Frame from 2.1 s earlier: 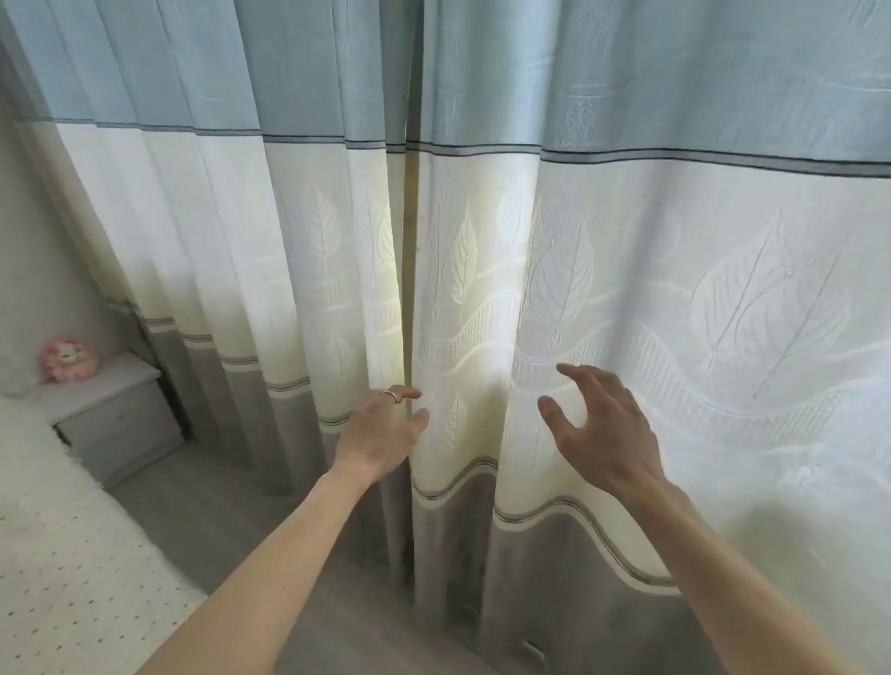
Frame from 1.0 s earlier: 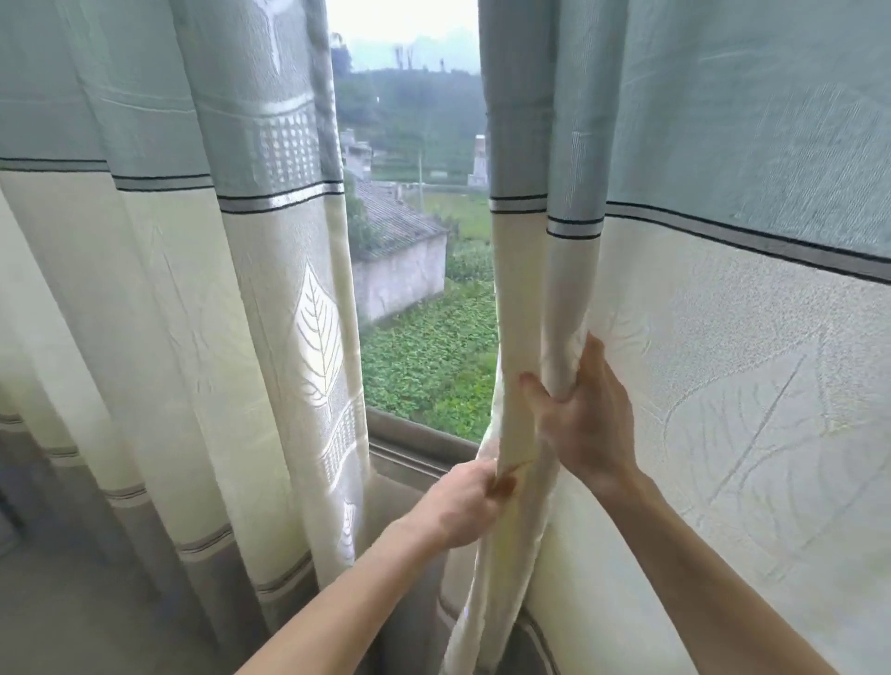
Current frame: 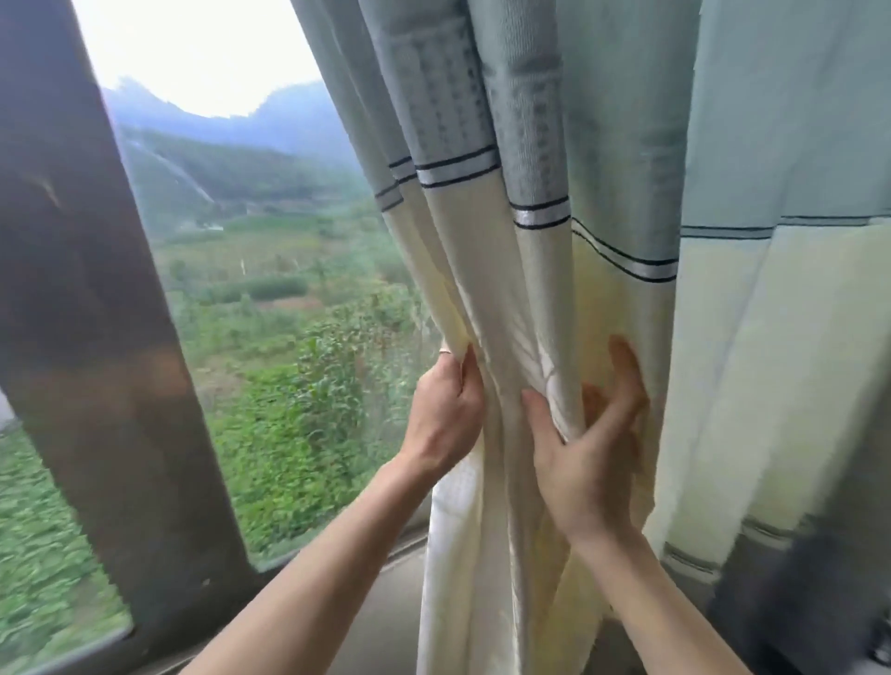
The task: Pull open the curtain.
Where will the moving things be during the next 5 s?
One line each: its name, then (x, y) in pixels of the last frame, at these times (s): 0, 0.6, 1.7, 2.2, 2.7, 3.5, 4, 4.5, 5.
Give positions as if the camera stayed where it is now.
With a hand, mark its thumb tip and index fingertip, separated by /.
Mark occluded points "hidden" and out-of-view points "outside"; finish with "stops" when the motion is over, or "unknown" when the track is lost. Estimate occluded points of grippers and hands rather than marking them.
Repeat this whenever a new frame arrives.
blue, cream and grey leaf-pattern curtain: (557, 320) (766, 259) outside outside outside (882, 164) (876, 148) outside outside
left hand: (469, 348)/(475, 372) (739, 262)/(712, 266) (883, 231)/(884, 228) (889, 235)/(873, 231) (889, 230)/(876, 224) outside/(868, 61) (877, 59)/(822, 40) outside outside
right hand: (523, 400)/(607, 345) (755, 305)/(858, 275) outside outside outside outside outside outside outside

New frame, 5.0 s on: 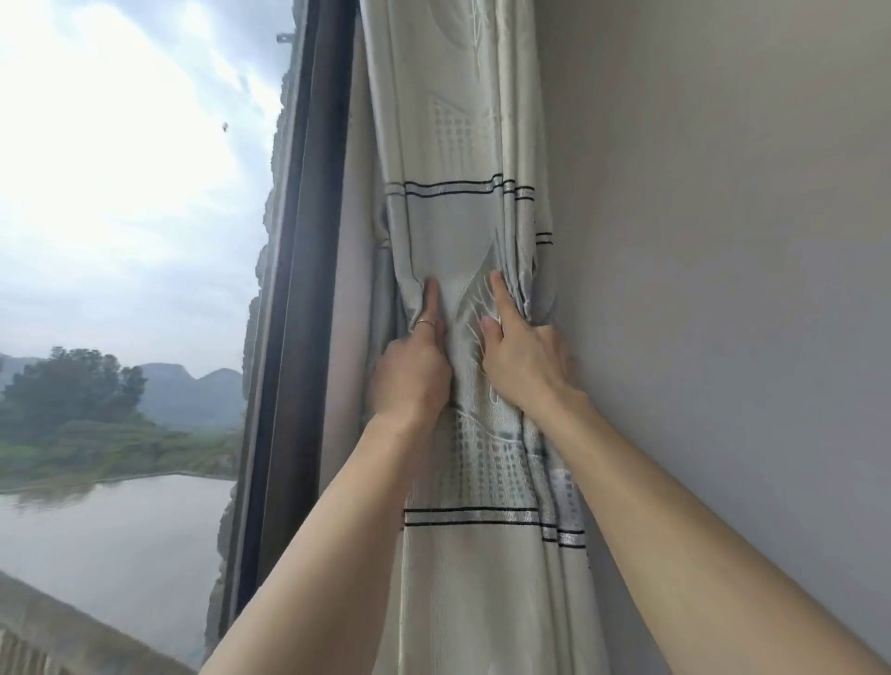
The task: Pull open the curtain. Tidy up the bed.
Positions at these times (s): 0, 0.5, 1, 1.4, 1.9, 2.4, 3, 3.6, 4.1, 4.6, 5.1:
blue, cream and grey leaf-pattern curtain: (471, 418) (476, 520) outside outside outside outside hidden hidden hidden hidden hidden
left hand: (433, 322)/(428, 272) (455, 437)/(435, 386) outside outside unknown
right hand: (488, 313)/(499, 266) (486, 437)/(502, 373) outside outside unknown

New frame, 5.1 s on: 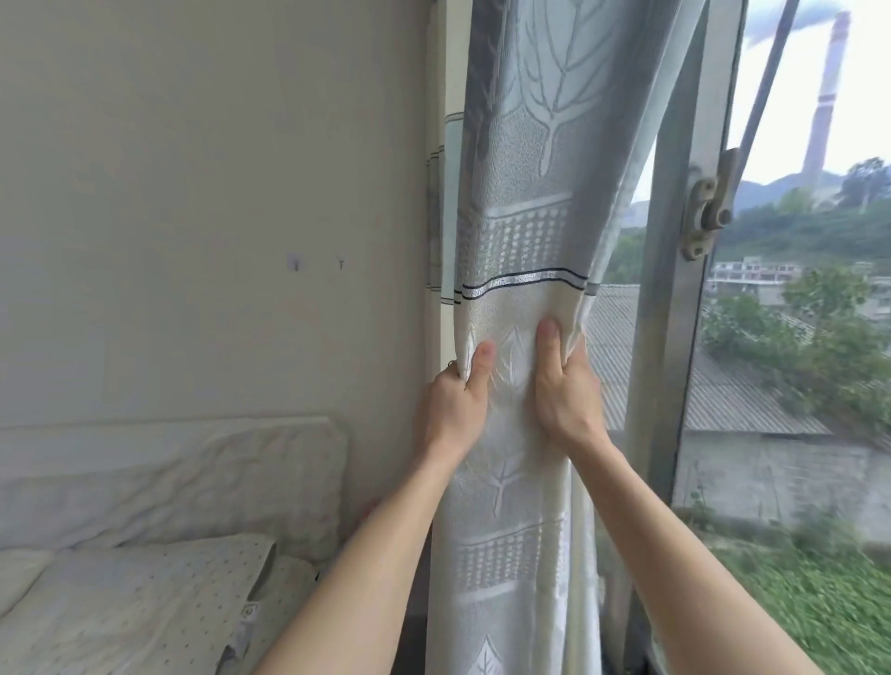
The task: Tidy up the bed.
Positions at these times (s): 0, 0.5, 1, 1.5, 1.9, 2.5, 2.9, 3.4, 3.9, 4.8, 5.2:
blue, cream and grey leaf-pattern curtain: (515, 341) (461, 300) (409, 277) (426, 269) (435, 271) (417, 261) (407, 231) (426, 230) (420, 229) (448, 337) (457, 356)
left hand: (487, 344)/(476, 388) (455, 306)/(451, 339) (418, 294)/(390, 283) (427, 281)/(422, 284) (438, 288)/(431, 277) (436, 263)/(411, 244) (432, 214)/(418, 188) (432, 207)/(428, 187) (417, 224)/(422, 199) (437, 409)/(437, 382) (436, 433)/(445, 419)
right hand: (551, 322)/(555, 309) (490, 292)/(493, 287) (443, 274)/(449, 271) (451, 267)/(461, 267) (454, 268)/(458, 270) (452, 257)/(473, 258) (453, 199)/(470, 178) (462, 192)/(469, 171) (443, 224)/(446, 202) (455, 391)/(459, 369) (465, 434)/(460, 418)

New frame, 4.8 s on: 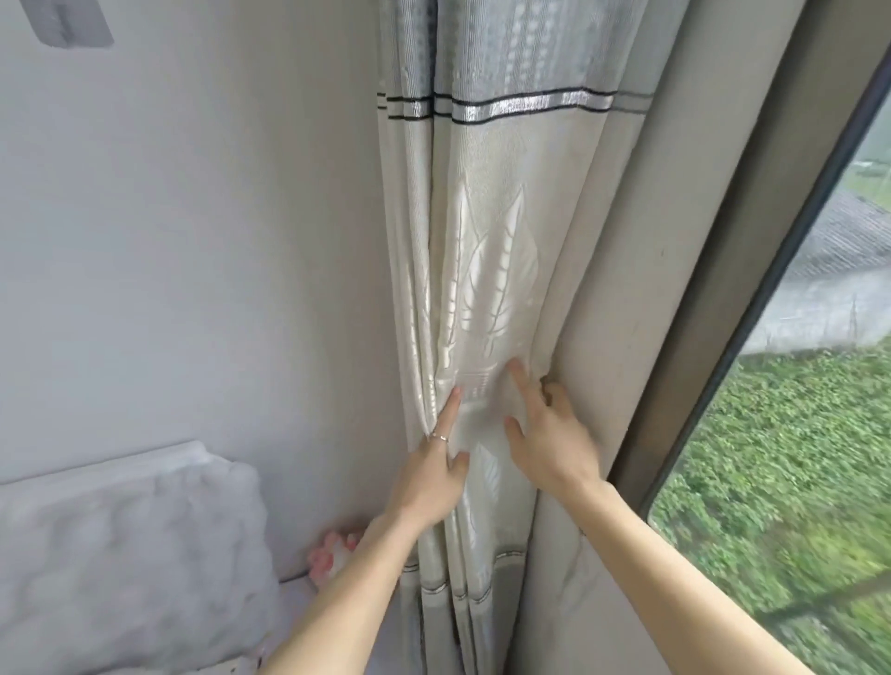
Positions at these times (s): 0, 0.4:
blue, cream and grey leaf-pattern curtain: (487, 278) (520, 332)
left hand: (464, 454)/(460, 391) (487, 548)/(501, 501)
right hand: (511, 416)/(515, 358) (567, 549)/(536, 489)

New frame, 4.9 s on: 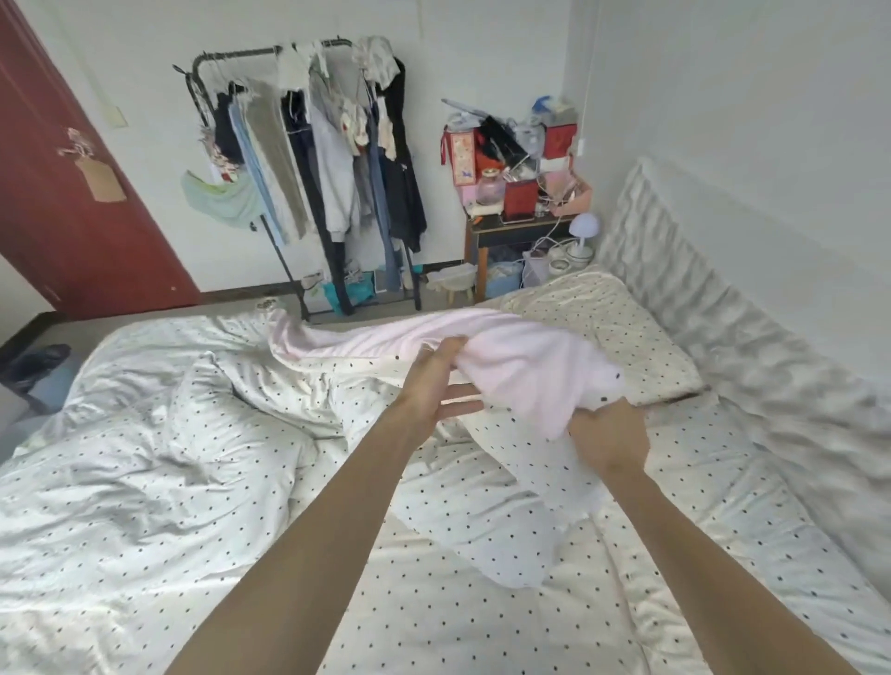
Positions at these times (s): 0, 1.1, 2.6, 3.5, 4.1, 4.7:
white polka-dot duvet with pink underside: (362, 425) (462, 394) (457, 392) (496, 433) (427, 483) (453, 548)
left hand: (466, 339)/(467, 343) (562, 482)/(545, 453) (558, 421)/(565, 427) (553, 496)/(548, 515) (653, 558)/(660, 554) (419, 653)/(461, 615)
right hand: (575, 405)/(577, 422) (638, 384)/(637, 373) (637, 382)/(619, 385) (825, 382)/(874, 395) (700, 524)/(695, 515) outside

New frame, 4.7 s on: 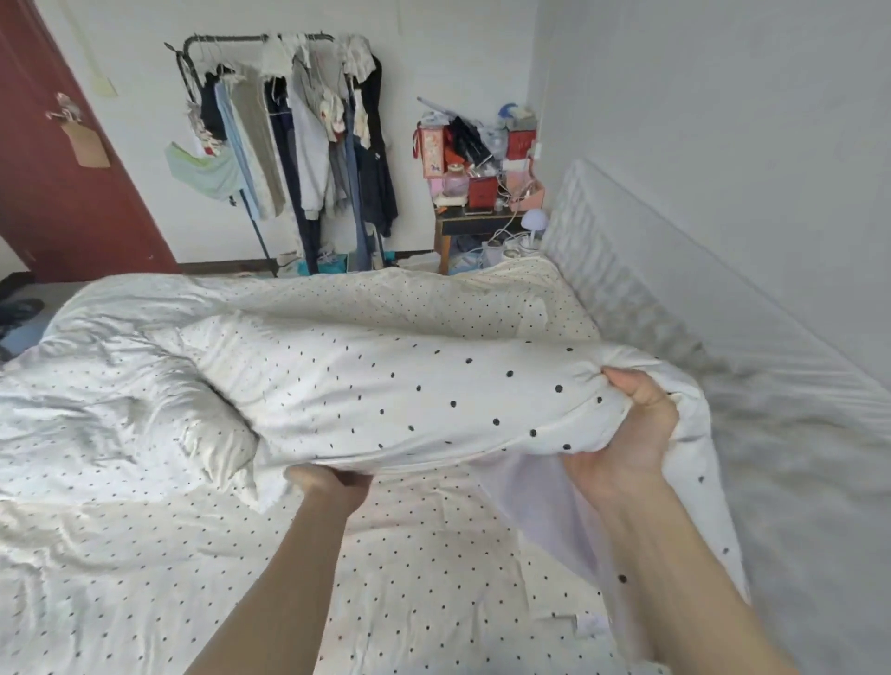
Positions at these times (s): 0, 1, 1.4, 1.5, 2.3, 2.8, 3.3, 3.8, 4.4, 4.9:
white polka-dot duvet with pink underside: (341, 383) (347, 499) (347, 499) (347, 499) (347, 499) (347, 499) (129, 417) outside outside outside
left hand: (310, 448)/(345, 432) outside/(384, 673) outside outside outside outside (49, 504)/(54, 505) outside outside outside
right hand: (593, 373)/(571, 360) (483, 656)/(483, 663) outside/(200, 669) outside outside (50, 532)/(90, 465) (92, 474)/(106, 467) outside outside outside

